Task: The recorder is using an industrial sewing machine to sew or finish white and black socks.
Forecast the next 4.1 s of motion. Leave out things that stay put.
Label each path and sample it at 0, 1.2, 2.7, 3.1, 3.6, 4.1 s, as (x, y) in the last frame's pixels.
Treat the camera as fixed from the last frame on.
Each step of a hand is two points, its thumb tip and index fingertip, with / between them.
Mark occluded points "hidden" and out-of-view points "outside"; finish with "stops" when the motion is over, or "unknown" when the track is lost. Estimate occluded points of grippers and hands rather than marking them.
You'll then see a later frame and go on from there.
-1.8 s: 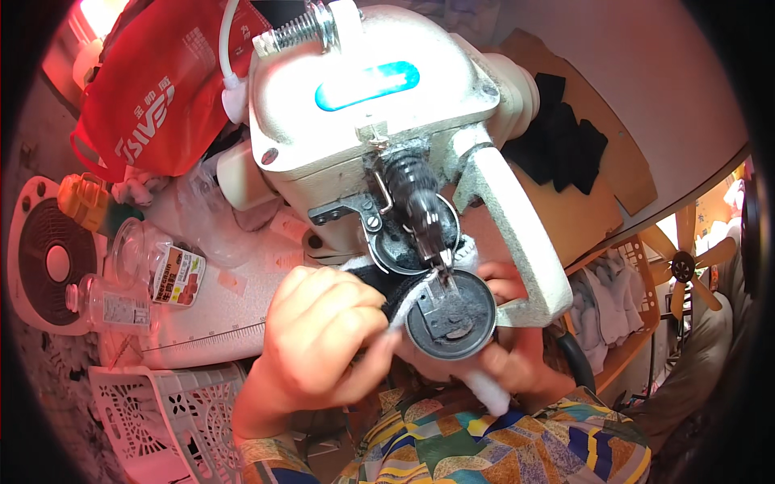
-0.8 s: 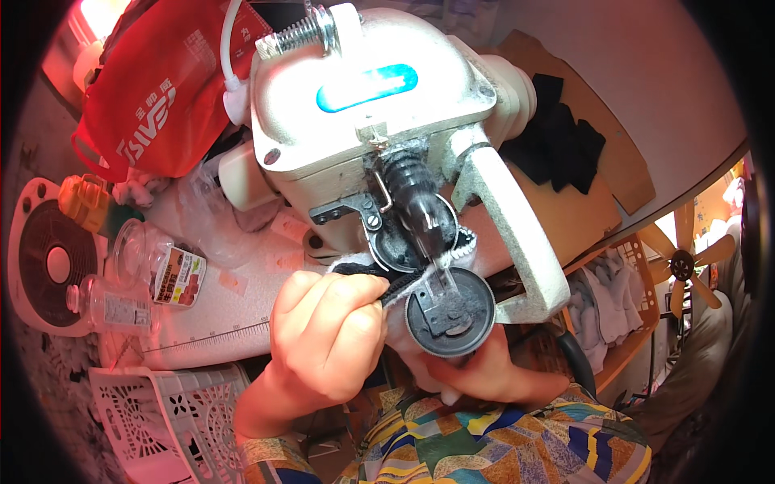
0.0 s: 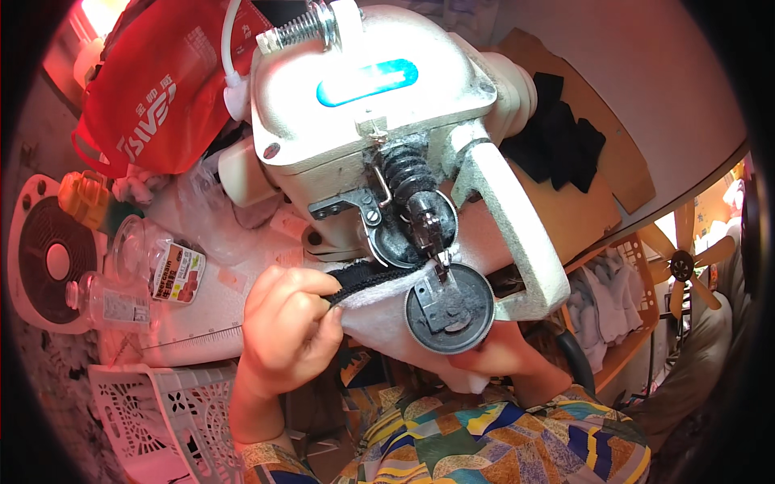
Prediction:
white glove with black cuff: (385, 322) (387, 330) (388, 333) (402, 347) (387, 333) (406, 345)
left hand: (335, 308)/(322, 311) (346, 313)/(337, 307) (353, 311)/(327, 327) (390, 294)/(377, 313) (354, 306)/(330, 310) (385, 290)/(373, 305)
right hand: (445, 352)/(438, 299) (451, 350)/(435, 313) (440, 351)/(451, 286) (459, 333)/(468, 278) (457, 335)/(464, 278) (482, 310)/(496, 256)

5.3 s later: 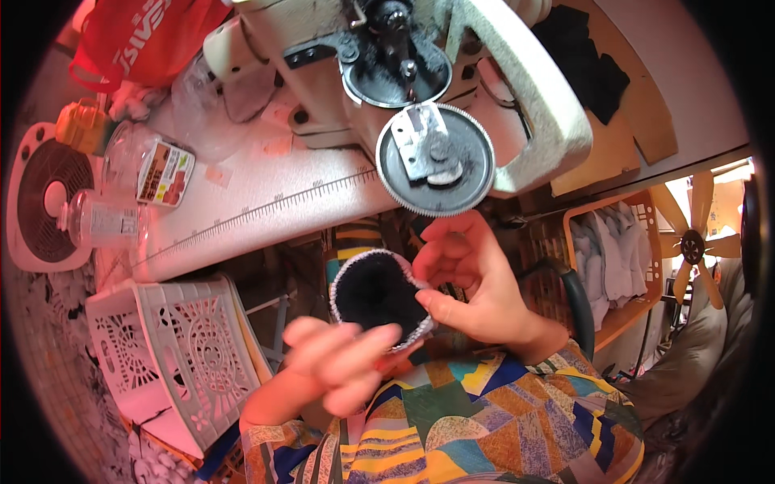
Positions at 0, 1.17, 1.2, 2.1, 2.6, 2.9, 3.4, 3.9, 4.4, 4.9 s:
white glove with black cuff: (380, 296) (370, 348) (367, 342) (375, 292) (369, 302) (386, 326) (388, 306) (385, 330) (376, 289) (153, 352)
left hand: (409, 350)/(374, 367) (410, 355)/(347, 314) (409, 347)/(347, 319) (400, 346)/(353, 344) (344, 335)/(336, 310) (335, 308)/(361, 290) (379, 360)/(336, 337) (396, 360)/(385, 344) (417, 354)/(415, 346) (110, 365)/(97, 347)
right hand: (418, 304)/(427, 234) (419, 362)/(401, 351) (415, 361)/(393, 349) (407, 371)/(413, 362) (392, 314)/(392, 266) (406, 277)/(370, 296) (423, 313)/(427, 299) (393, 383)/(394, 350) (413, 301)/(414, 283) (390, 350)/(367, 325)

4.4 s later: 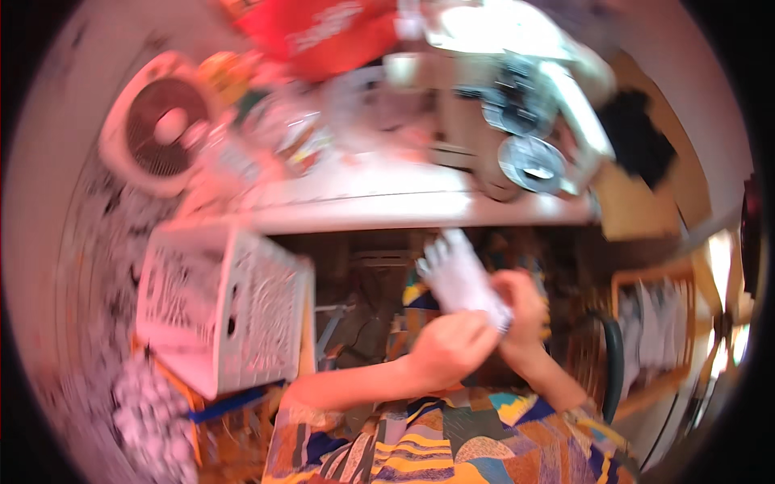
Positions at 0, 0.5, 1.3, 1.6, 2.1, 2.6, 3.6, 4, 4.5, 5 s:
white glove with black cuff: (465, 281) (228, 275) (144, 280) (194, 320) (186, 302) (208, 311) hidden hidden hidden hidden
white glove: hidden hidden hidden hidden hidden hidden hidden (650, 338) (611, 296) (521, 305)
left hand: (479, 346)/(482, 335) (197, 251)/(198, 228) (126, 296)/(130, 305) (191, 311)/(179, 301) (190, 322)/(182, 312) (233, 335)/(220, 320) (210, 238)/(186, 238) (340, 257)/(330, 230) (571, 337)/(597, 345) (496, 328)/(503, 318)
right hand: (488, 302)/(496, 282) (463, 330)/(459, 293) (444, 303)/(433, 278) (440, 305)/(429, 280) (444, 301)/(434, 278) (451, 307)/(438, 283) (691, 279)/(700, 267) (637, 338)/(646, 338) (634, 281)/(612, 286) (620, 157)/(633, 126)

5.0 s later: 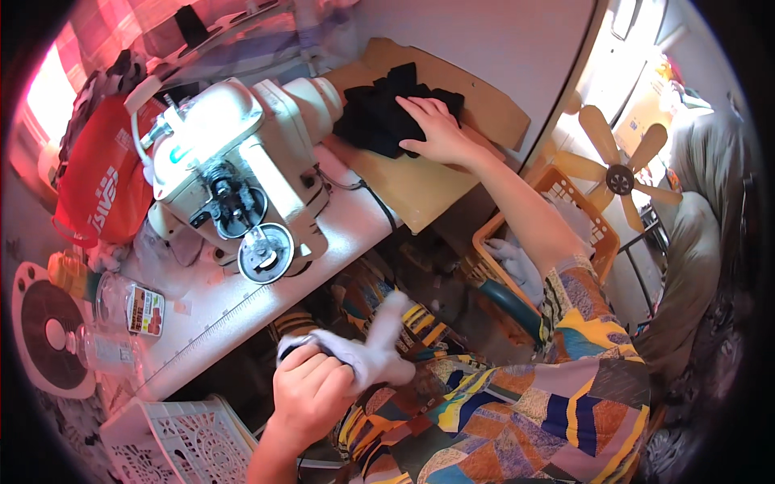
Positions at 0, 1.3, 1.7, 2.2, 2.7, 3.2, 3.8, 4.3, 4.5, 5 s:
white glove: (360, 355) (377, 377) (402, 378) (398, 355) (395, 362) (390, 351) (396, 351) (371, 362) (331, 361) (343, 379)
black knit cuff: hidden (346, 319) (375, 313) (365, 302) (383, 311) (366, 301) (381, 298) (357, 322) (342, 299) (342, 308)
white glove with black cuff: (160, 449) (160, 449) (160, 449) (160, 449) (168, 443) (114, 467) outside outside outside hidden
left hand: (354, 384)/(346, 379) (296, 327)/(349, 311) (384, 345)/(373, 343) (228, 387)/(217, 381) (191, 443)/(176, 440) outside/(110, 473) outside outside (144, 466)/(134, 457) (309, 424)/(311, 407)
right hand: (404, 142)/(401, 104) (388, 336)/(365, 309) (395, 329)/(379, 306) (401, 353)/(384, 296) (408, 368)/(396, 314) (399, 353)/(386, 302) (408, 355)/(396, 300) (395, 376)/(367, 333) (364, 385)/(320, 342) (351, 394)/(305, 332)

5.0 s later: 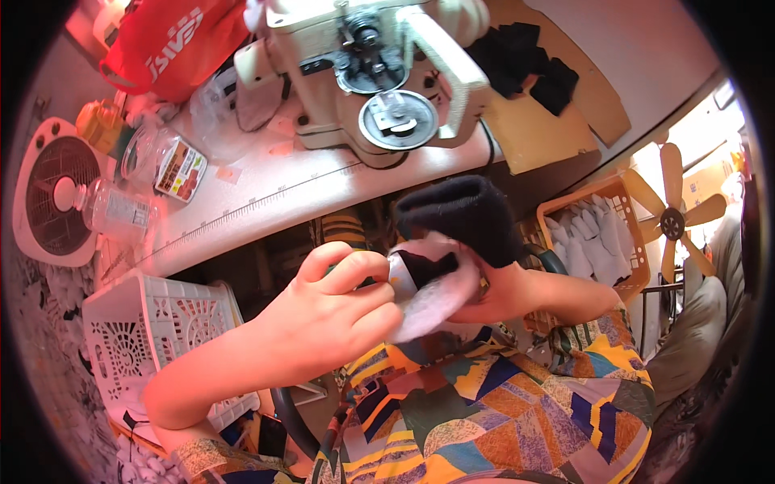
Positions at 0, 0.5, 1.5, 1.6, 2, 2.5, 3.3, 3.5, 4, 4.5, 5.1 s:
white glove: (434, 294) (454, 303) (445, 276) (446, 262) (428, 270) (428, 260) (433, 261) (432, 266) (431, 264) (410, 223) (396, 195)
black knit cuff: (466, 214) (492, 267) (418, 242) (420, 241) (419, 247) (424, 247) (431, 249) (431, 253) (421, 228) (402, 184) (379, 131)
left hand: (365, 337)/(380, 317) (392, 296)/(409, 286) (424, 311)/(408, 294) (427, 300)/(411, 284) (424, 290)/(397, 275) (425, 284)/(399, 282) (427, 280)/(403, 281) (428, 284)/(399, 284) (421, 264)/(395, 267) (373, 171)/(378, 161) (370, 144)/(358, 139)
right hand: (428, 314)/(420, 226) (463, 313)/(439, 279) (463, 327)/(459, 284) (460, 330)/(452, 280) (461, 288)/(473, 265) (454, 274)/(480, 260) (463, 295)/(483, 265) (477, 310)/(461, 276) (452, 284)/(452, 254) (436, 165)/(430, 145) (438, 138)/(436, 122)

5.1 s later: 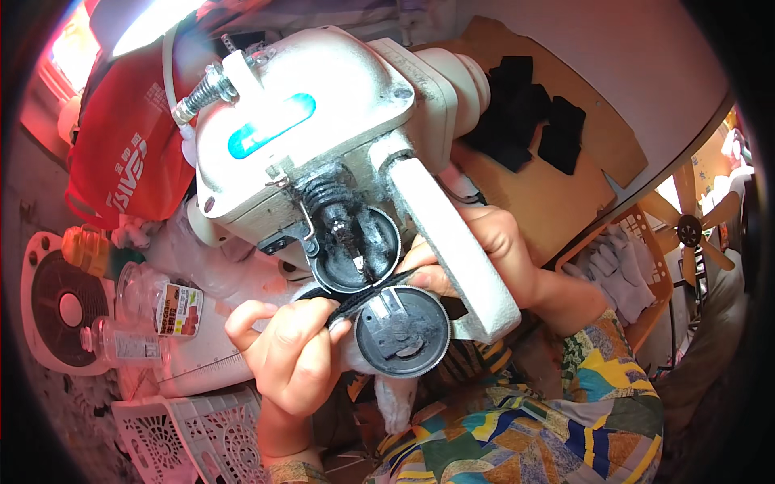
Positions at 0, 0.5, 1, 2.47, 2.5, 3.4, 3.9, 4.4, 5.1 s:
white glove: (385, 375) (383, 368) (366, 343) (381, 350) (381, 350) (387, 353) (386, 351) (388, 352) (376, 348)
black knit cuff: (351, 301) (337, 301) (334, 302) (347, 293) (348, 293) (344, 300) (347, 291) (340, 290) (340, 297)
left hand: (346, 317)/(329, 332) (343, 312)/(321, 320) (337, 333)/(314, 326) (345, 321)/(334, 304) (346, 322)/(336, 303) (356, 338)/(342, 323) (356, 335)/(345, 309) (354, 323)/(343, 305) (335, 317)/(325, 322)
right hand: (420, 281)/(415, 264) (458, 235)/(460, 223) (397, 382)/(395, 370) (424, 347)/(419, 313) (426, 348)/(420, 313) (417, 347)/(413, 313) (426, 344)/(415, 317) stops

